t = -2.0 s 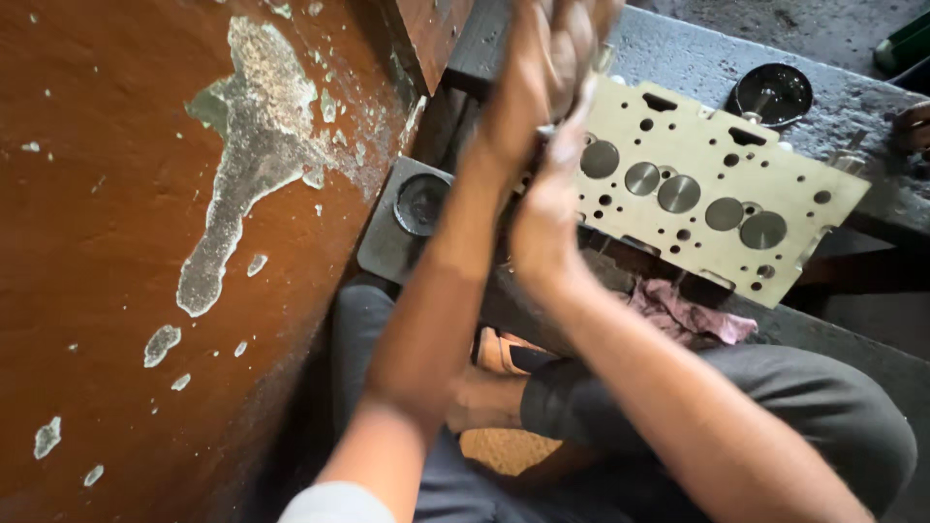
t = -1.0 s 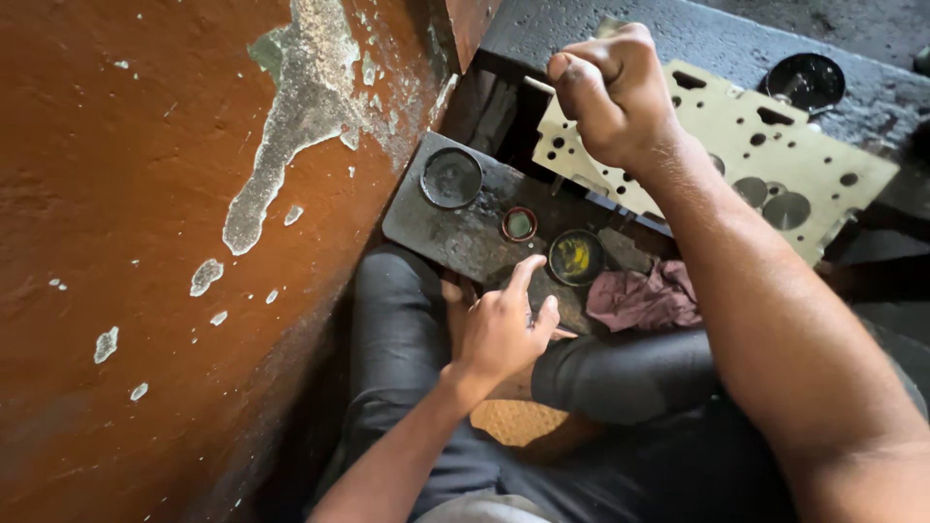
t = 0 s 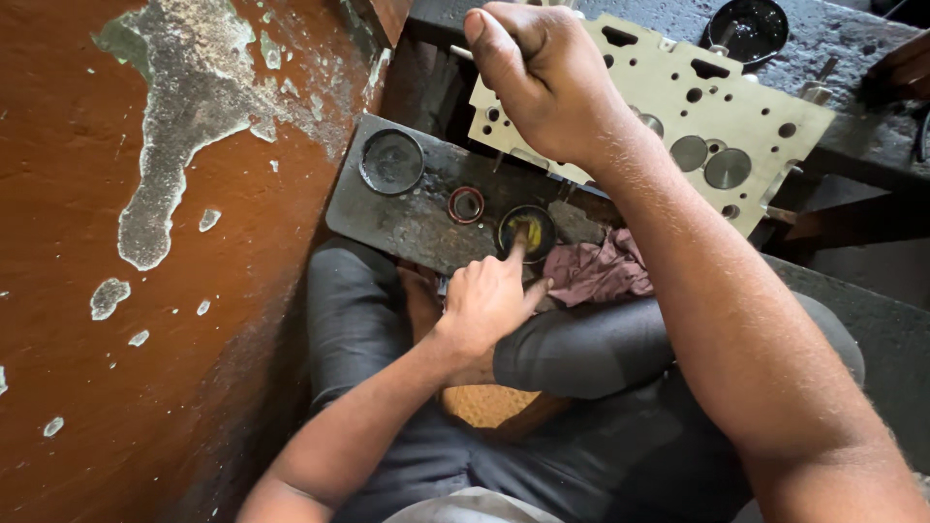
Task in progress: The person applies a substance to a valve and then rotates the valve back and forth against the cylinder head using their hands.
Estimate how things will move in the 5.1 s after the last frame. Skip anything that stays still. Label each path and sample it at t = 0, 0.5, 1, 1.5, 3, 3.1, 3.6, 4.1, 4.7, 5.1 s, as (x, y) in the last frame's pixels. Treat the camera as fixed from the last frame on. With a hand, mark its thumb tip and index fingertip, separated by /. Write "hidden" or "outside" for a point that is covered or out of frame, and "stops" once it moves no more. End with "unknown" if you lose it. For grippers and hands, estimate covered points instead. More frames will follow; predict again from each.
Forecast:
valve lapping stick with orange suction cup: hidden hidden hidden (465, 84) (456, 82) (451, 70) (449, 77) (452, 82) (455, 79) (475, 86)
pink rag: (597, 270) (597, 270) (597, 270) (597, 270) (597, 270) (597, 270) (597, 270) (597, 270) (597, 270) (620, 256)
left hand: (547, 286)/(520, 230) (543, 277)/(517, 238) (541, 278)/(513, 226) (466, 131)/(476, 69) (475, 137)/(492, 74) (473, 136)/(489, 75) (472, 135)/(490, 75) (471, 136)/(489, 71) (594, 281)/(603, 234) (614, 258)/(624, 256)
right hand: (474, 21)/(505, 60) (475, 19)/(509, 62) (451, 23)/(483, 56) (439, 65)/(467, 40) (435, 50)/(471, 27) (435, 41)/(469, 21) (451, 30)/(464, 21) (438, 42)/(462, 21) (436, 27)/(471, 46) outside/(510, 40)

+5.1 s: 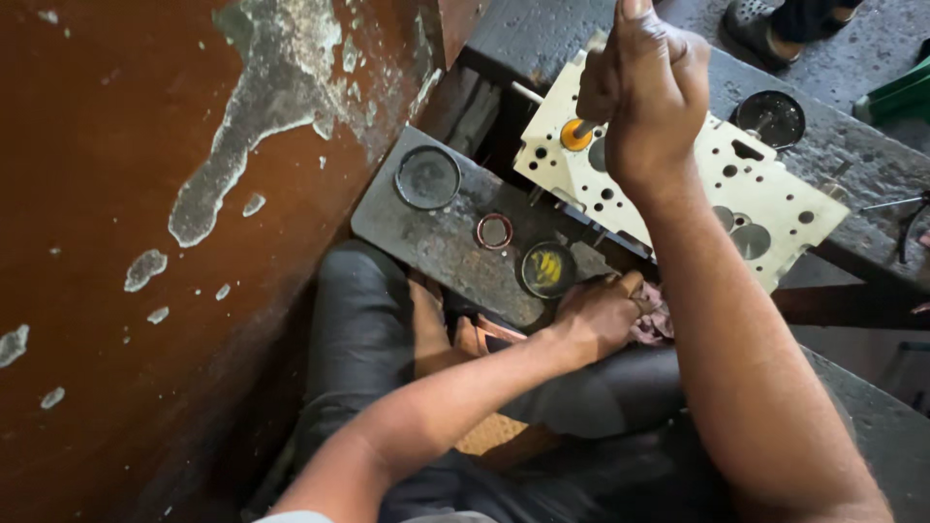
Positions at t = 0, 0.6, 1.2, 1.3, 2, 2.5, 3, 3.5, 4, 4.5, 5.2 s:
valve lapping stick with orange suction cup: (583, 129) (585, 122) (583, 91) (582, 86) (641, 97) (563, 123) (587, 130) (627, 98) (656, 74) (647, 84) (636, 97)
pink rag: (651, 312) (637, 316) (719, 318) stops
left hand: (636, 311)/(643, 311) (618, 318)/(637, 306) (597, 81)/outside outside (628, 82)/(638, 21) outside outside (620, 118)/(640, 13) (679, 168)/(643, 42) (589, 35)/outside (584, 27)/outside
right hand: (639, 3)/(627, 95) outside/(635, 103) outside (621, 77)/(651, 32) (665, 51)/(721, 7) (628, 102)/(656, 52) (627, 95)/(663, 55) (735, 24)/outside (751, 0)/outside (644, 66)/(676, 36) (716, 26)/(636, 50)

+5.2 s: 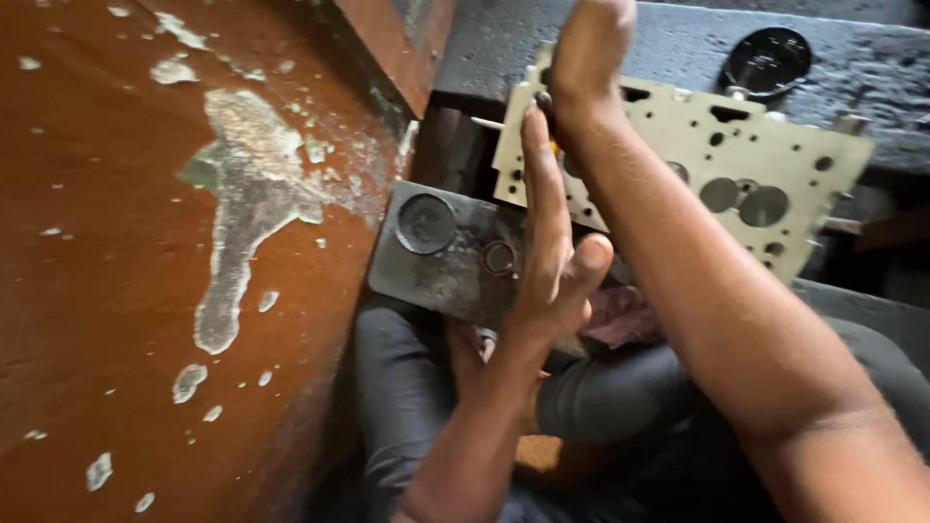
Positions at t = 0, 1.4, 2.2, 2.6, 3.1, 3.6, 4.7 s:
valve lapping stick with orange suction cup: (548, 116) (532, 164) (535, 166) (539, 162) (533, 163) (535, 158) (553, 164)
left hand: (456, 91)/(492, 17) (537, 153)/(538, 140) (543, 149)/(517, 139) (540, 137)/(520, 134) (549, 141)/(520, 136) (546, 140)/(517, 136) (487, 61)/(509, 68)
right hand: (602, 25)/(540, 69) outside outside outside outside outside outside

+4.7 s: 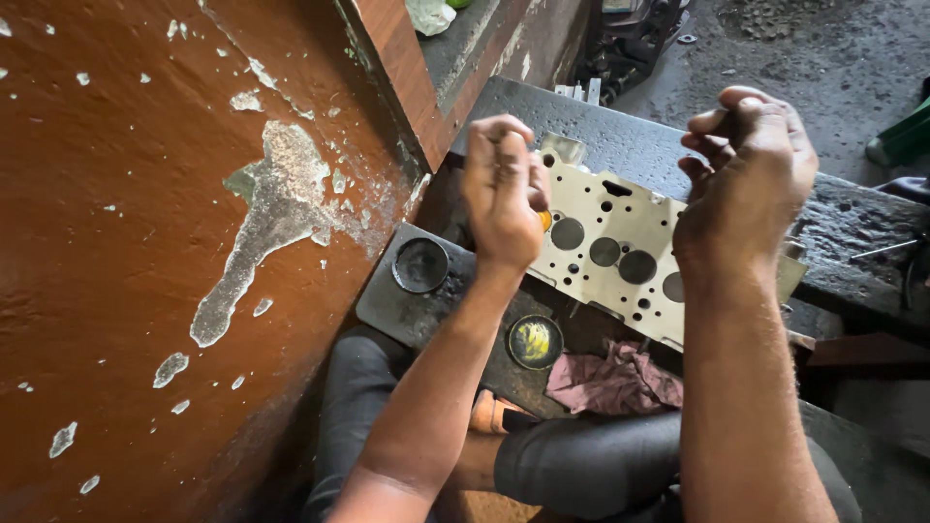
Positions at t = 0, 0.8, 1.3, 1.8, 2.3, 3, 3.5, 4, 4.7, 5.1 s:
valve lapping stick with orange suction cup: (542, 215) (542, 197) (544, 167) (511, 200) (519, 218) (510, 216) (527, 204) (545, 191) (527, 206) (517, 214)
left hand: (502, 132)/(518, 140) (503, 242)/(506, 149) (510, 179)/(524, 98) (465, 98)/(524, 44) (477, 161)/(508, 91) (461, 113)/(514, 60) (568, 220)/(547, 113) (525, 236)/(527, 146) (507, 333)/(488, 284) (493, 373)/(478, 344)
right hand: (754, 105)/(732, 97) (615, 81)/(642, 40) (608, 96)/(610, 98) (560, 199)/(579, 154) (566, 156)/(598, 120) (529, 194)/(560, 153) (594, 122)/(609, 95) (620, 105)/(632, 81) (579, 96)/(544, 106) (491, 141)/(520, 185)

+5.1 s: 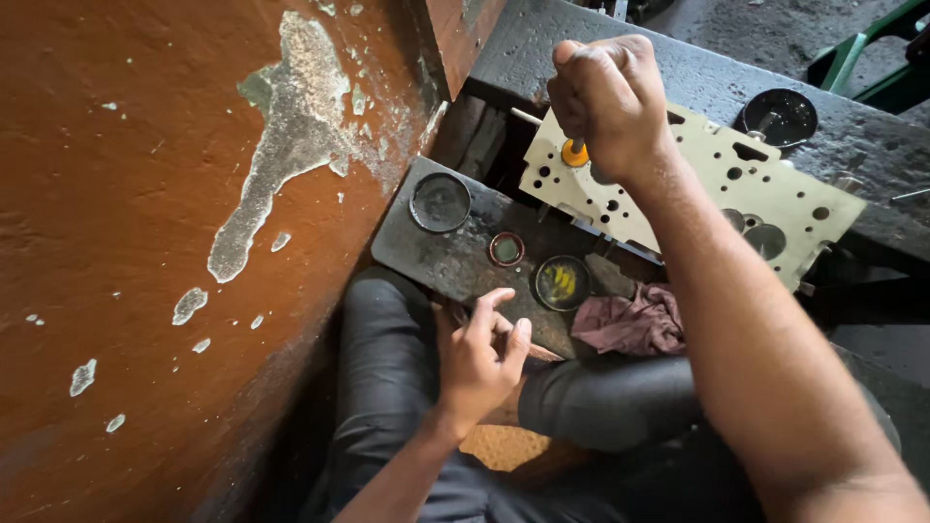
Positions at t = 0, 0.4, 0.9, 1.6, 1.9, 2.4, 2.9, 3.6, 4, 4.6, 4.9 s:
left hand: (526, 322)/(511, 291) (557, 332)/(544, 281) (557, 326)/(551, 269) (538, 320)/(553, 277) (546, 328)/(554, 280) (554, 346)/(550, 278) (548, 331)/(543, 280) (545, 337)/(541, 282) (540, 331)/(541, 280) (546, 340)/(543, 293) (553, 334)/(547, 282)
right hand: (563, 49)/(587, 109) (553, 106)/(561, 107) (589, 94)/(602, 91) (600, 92)/(612, 96) (598, 97)/(607, 101) (591, 107)/(600, 116) (585, 116)/(593, 127) (579, 116)/(582, 127) (578, 115)/(576, 115) (544, 146)/(571, 127) (570, 128)/(555, 134)

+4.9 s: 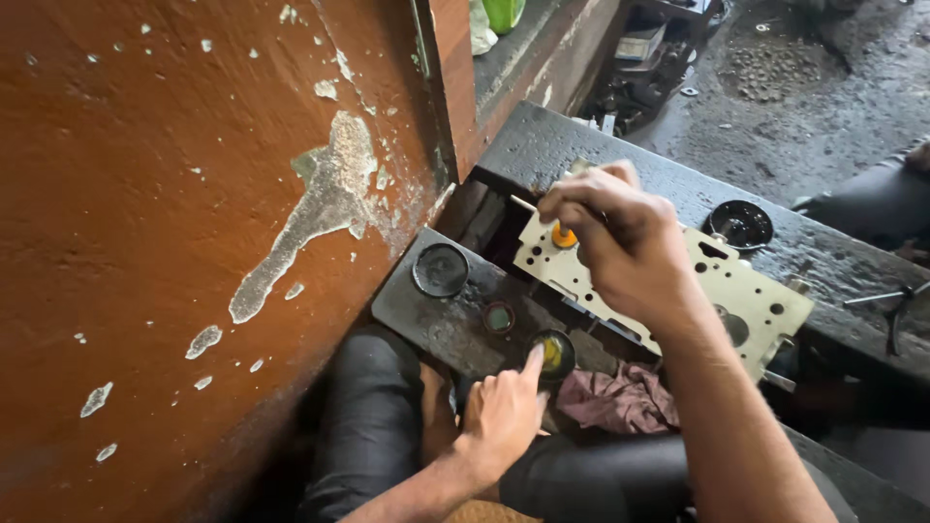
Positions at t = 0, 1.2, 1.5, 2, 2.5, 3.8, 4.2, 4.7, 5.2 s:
left hand: (538, 388)/(535, 338) (519, 275)/(529, 223) (525, 280)/(537, 226) (534, 278)/(544, 231) (531, 276)/(544, 228) (528, 272)/(545, 226) (532, 275)/(543, 231) (529, 275)/(543, 231) (587, 383)/(602, 347)
right hand: (562, 205)/(550, 209) (542, 211)/(548, 193) (571, 185)/(563, 170) (602, 172)/(592, 162) (553, 205)/(563, 189) (556, 203)/(560, 188) (544, 210)/(558, 199) (555, 199)/(553, 184) (539, 221)/(552, 207)

